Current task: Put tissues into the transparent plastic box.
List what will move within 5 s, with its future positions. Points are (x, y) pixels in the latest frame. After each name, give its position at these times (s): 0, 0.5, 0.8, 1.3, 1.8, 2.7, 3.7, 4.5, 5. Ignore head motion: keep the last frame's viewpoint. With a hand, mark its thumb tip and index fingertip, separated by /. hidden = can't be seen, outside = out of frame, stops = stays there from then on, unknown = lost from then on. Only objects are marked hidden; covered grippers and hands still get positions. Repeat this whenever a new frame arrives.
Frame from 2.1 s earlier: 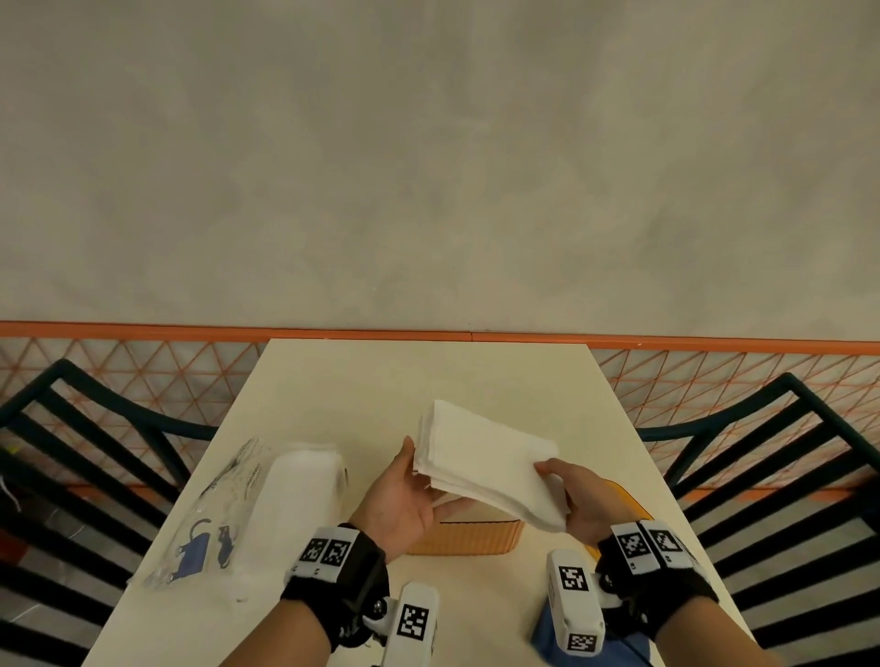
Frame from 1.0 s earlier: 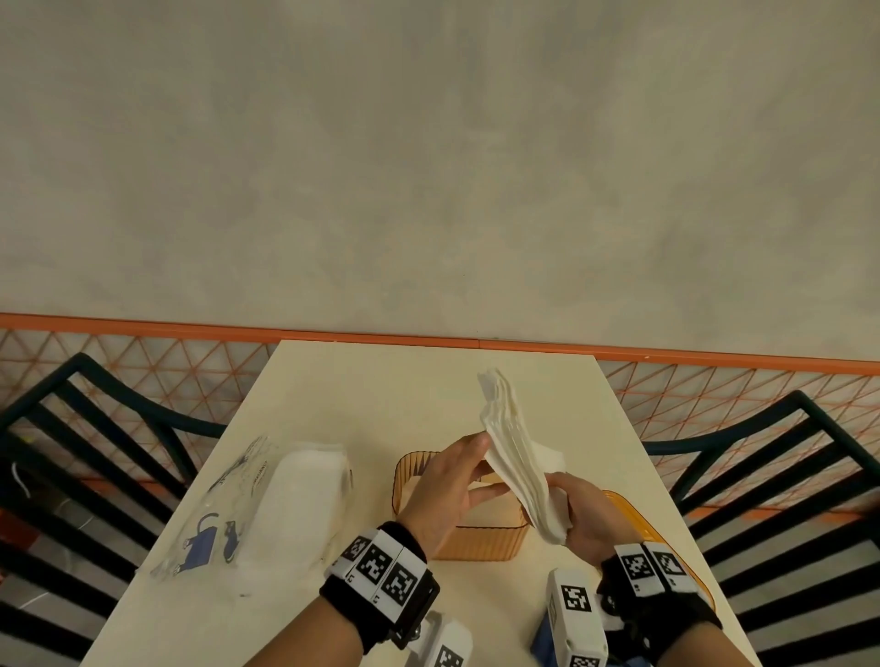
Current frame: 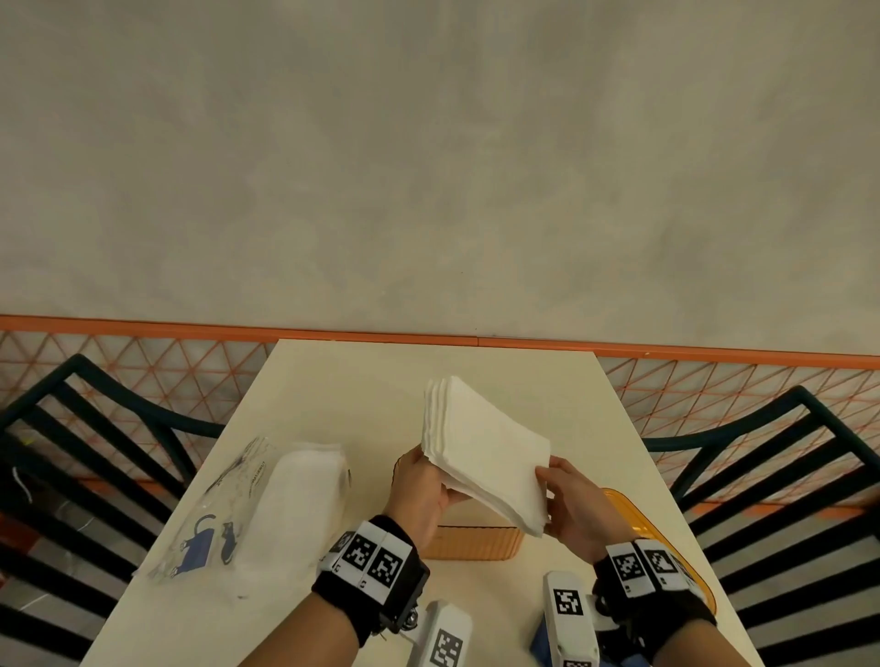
thick stack of white tissues: (485, 452) (477, 453) (484, 452) (480, 478) (471, 470) (455, 493) (453, 502) stops
bunch of white tissues: hidden hidden hidden hidden hidden hidden (302, 488) (293, 453) (436, 434)
left hand: (457, 457)/(470, 439) (442, 431)/(463, 423) (446, 415)/(471, 417) (444, 439)/(435, 434) (429, 455)/(415, 454) (410, 523)/(439, 486) (333, 504)/(300, 488) (270, 459)/(271, 437) (398, 468)/(414, 450)
right hand: (536, 469)/(525, 462) (513, 468)/(499, 466) (511, 464)/(495, 467) (517, 462)/(507, 451) (510, 456)/(525, 434) (504, 500)/(475, 474) (505, 505)/(503, 461) (500, 483)/(506, 440) (474, 392)/(436, 423)

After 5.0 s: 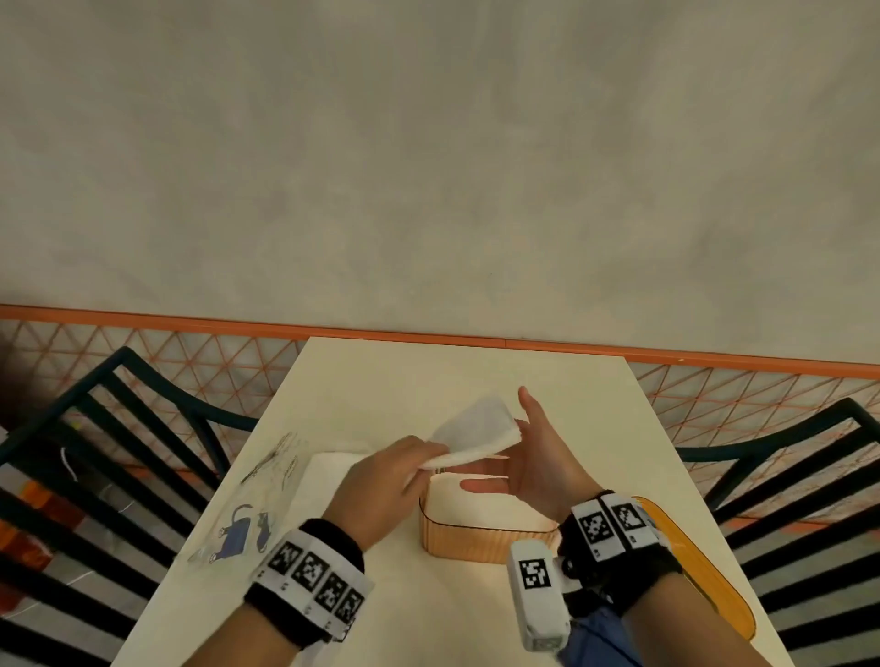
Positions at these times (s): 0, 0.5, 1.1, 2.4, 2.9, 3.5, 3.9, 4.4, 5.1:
bunch of white tissues: (470, 435) (504, 451) (490, 478) (488, 503) stops
bunch of white tissues: hidden hidden hidden hidden hidden (334, 477) (334, 477) (337, 474) (467, 428)
left hand: (432, 466)/(447, 449) (400, 420)/(434, 445) (469, 457)/(476, 460) (462, 515)/(467, 478) (449, 466)/(450, 453) (353, 498)/(336, 493) (346, 490)/(335, 490) (330, 485)/(320, 467) (438, 454)/(452, 423)
right hand: (509, 393)/(469, 423) (538, 443)/(521, 426) (531, 448)/(522, 462) (531, 504)/(503, 477) (523, 503)/(503, 466) (557, 515)/(557, 464) (557, 515)/(555, 464) (554, 515)/(552, 468) (483, 416)/(486, 405)

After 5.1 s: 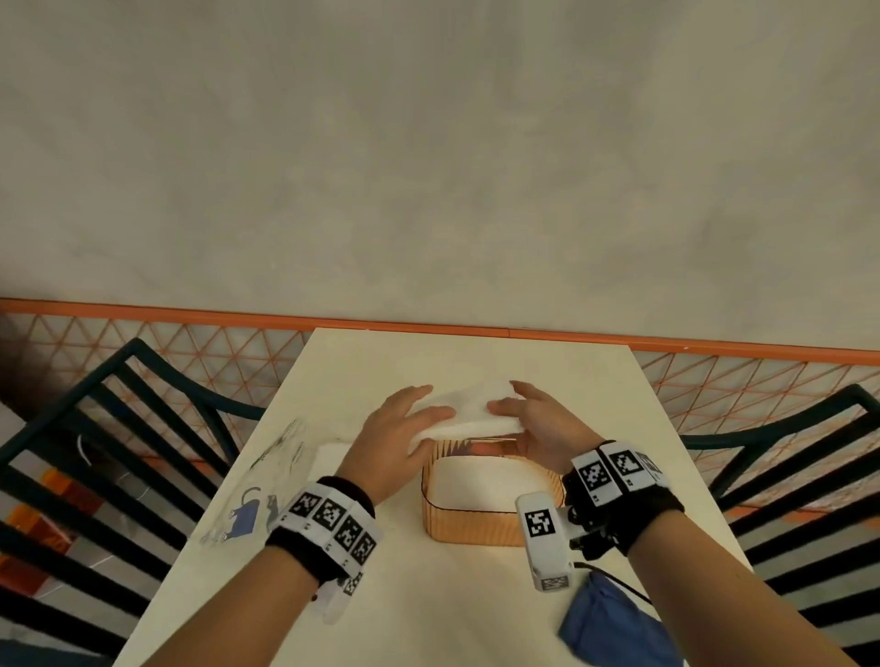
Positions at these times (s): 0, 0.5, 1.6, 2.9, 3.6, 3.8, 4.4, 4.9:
bunch of white tissues: (467, 411) (470, 401) (487, 481) stops
bunch of white tissues: hidden hidden hidden (341, 464) (343, 453) (348, 409) (472, 421) (473, 426)
left hand: (438, 436)/(453, 407) (391, 392)/(450, 399) (463, 494)/(474, 458) (354, 482)/(342, 481) (326, 460)/(319, 440) (313, 423)/(318, 413) (448, 436)/(442, 401) (394, 416)/(434, 430)
right hand: (482, 400)/(486, 389) (512, 386)/(519, 353) (523, 493)/(494, 453) (552, 493)/(550, 479) (548, 515)/(552, 487) (546, 468)/(559, 457) (497, 414)/(495, 397) (509, 404)/(499, 394)

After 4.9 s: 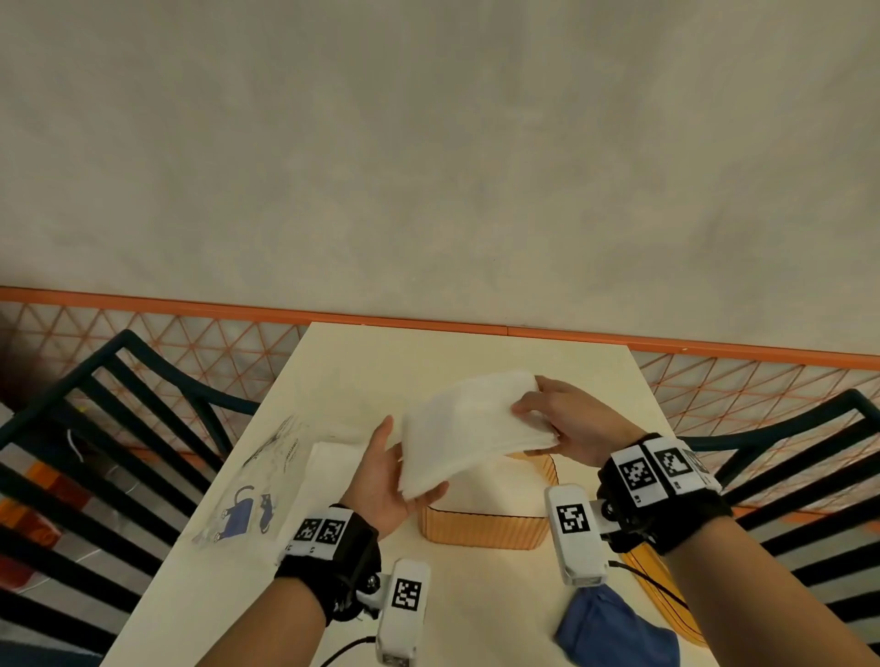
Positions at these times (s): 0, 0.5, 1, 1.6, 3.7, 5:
bunch of white tissues: (473, 428) (488, 443) (489, 475) (484, 487) stops
bunch of white tissues: hidden hidden hidden hidden (339, 469) (475, 412)
left hand: (392, 416)/(432, 431) (429, 430)/(414, 409) (436, 457)/(429, 416) (452, 498)/(473, 470) (350, 505)/(337, 491) (388, 412)/(415, 419)
right hand: (511, 406)/(500, 395) (533, 436)/(542, 410) (540, 467)/(552, 429) (533, 497)/(495, 465) (547, 494)/(551, 444) (522, 414)/(507, 380)

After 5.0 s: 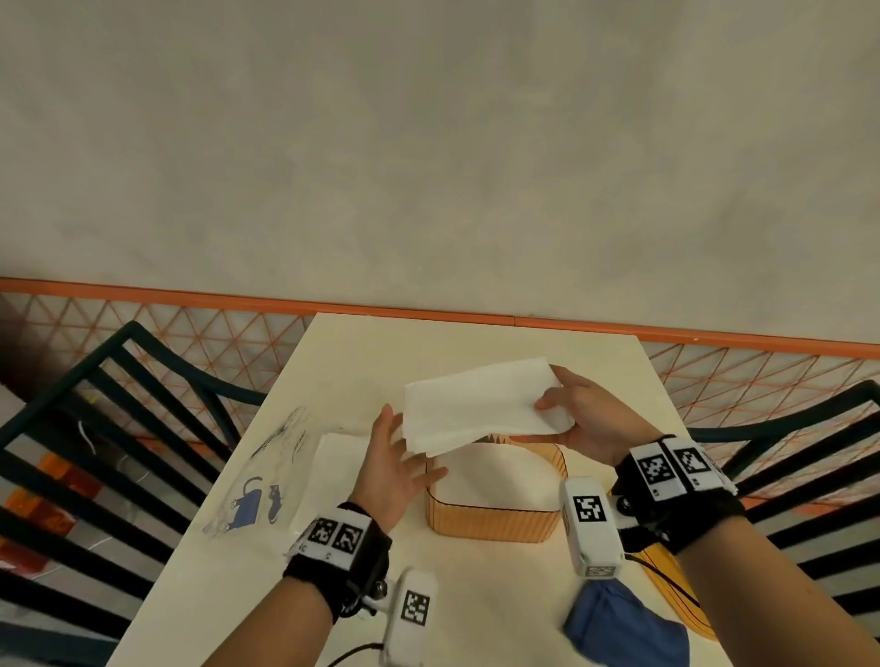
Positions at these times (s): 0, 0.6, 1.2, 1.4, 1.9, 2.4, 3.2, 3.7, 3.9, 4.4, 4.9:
bunch of white tissues: (483, 404) (499, 436) (495, 473) stops
bunch of white tissues: hidden hidden hidden hidden (348, 460) (348, 460) (348, 460) (348, 460) (352, 458) (399, 388) (492, 431)
left hand: (395, 405)/(422, 411) (457, 414)/(440, 387) (453, 486)/(479, 449) (449, 496)/(478, 455) (339, 455)/(330, 449) (363, 482)/(345, 475) (349, 499)/(349, 486) (357, 511)/(348, 480) (340, 469)/(332, 453) (373, 404)/(381, 382) (444, 458)/(481, 432)
right hand: (532, 407)/(516, 371) (547, 436)/(549, 414) (531, 481)/(505, 438) (549, 489)/(505, 456) (555, 455)/(562, 423) (543, 459)/(555, 437) (541, 461)/(554, 439) (539, 462)/(554, 439) (541, 462)/(555, 439) (506, 380)/(516, 375) (528, 433)/(538, 405)

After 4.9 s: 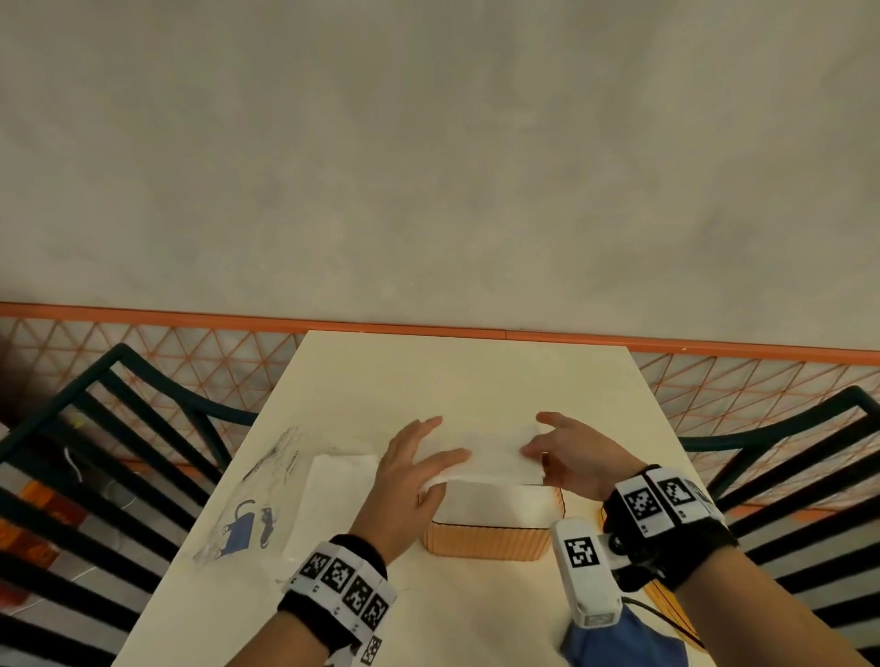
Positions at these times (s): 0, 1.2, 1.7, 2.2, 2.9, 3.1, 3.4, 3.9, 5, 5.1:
bunch of white tissues: (484, 448) (496, 485) (489, 493) stops
thin bunch of white tissues: hidden hidden hidden hidden hidden (343, 480) (343, 480) (343, 480) (410, 408) (456, 415)
left hand: (436, 477)/(473, 450) (451, 465)/(442, 419) (444, 510)/(477, 472) (441, 507)/(474, 468) (385, 433)/(394, 426) (332, 479)/(329, 480) (374, 519)/(347, 493) (356, 523)/(349, 503) (388, 414)/(396, 392) (422, 426)/(436, 407)
right hand: (519, 449)/(529, 420) (542, 470)/(551, 423) (538, 509)/(503, 469) (544, 502)/(504, 462) (539, 490)/(524, 445) (554, 478)/(549, 435) (551, 494)/(552, 449) (549, 500)/(553, 445) (498, 391)/(497, 390) (515, 374)/(507, 385)

